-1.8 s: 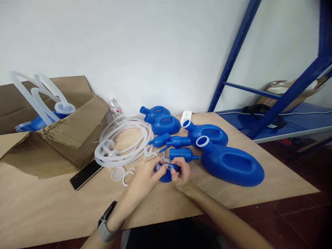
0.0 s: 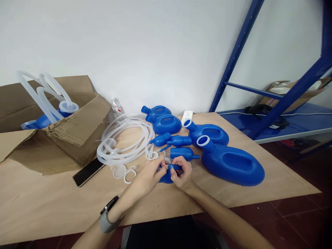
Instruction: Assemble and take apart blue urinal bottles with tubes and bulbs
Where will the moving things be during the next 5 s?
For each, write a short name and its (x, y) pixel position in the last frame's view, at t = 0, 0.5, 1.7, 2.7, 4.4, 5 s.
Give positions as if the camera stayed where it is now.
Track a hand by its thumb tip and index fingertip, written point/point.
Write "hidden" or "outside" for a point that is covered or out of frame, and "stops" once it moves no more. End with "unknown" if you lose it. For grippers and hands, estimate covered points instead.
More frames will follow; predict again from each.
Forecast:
blue bulb with hook and clear cap: (168, 174) (166, 176) (127, 184) (128, 187) (187, 194) (129, 168)
translucent white tube: (127, 140) (127, 140) (127, 140) (124, 127) (167, 139) (173, 136)
left hand: (166, 166)/(163, 170) (165, 182)/(165, 169) (116, 181)/(116, 179) (115, 184)/(117, 182) (180, 195)/(176, 170) (118, 165)/(119, 165)
right hand: (171, 169)/(173, 166) (168, 161)/(169, 165) (151, 167)/(144, 161) (144, 131)/(144, 129) (138, 133)/(134, 140) (159, 161)/(152, 156)

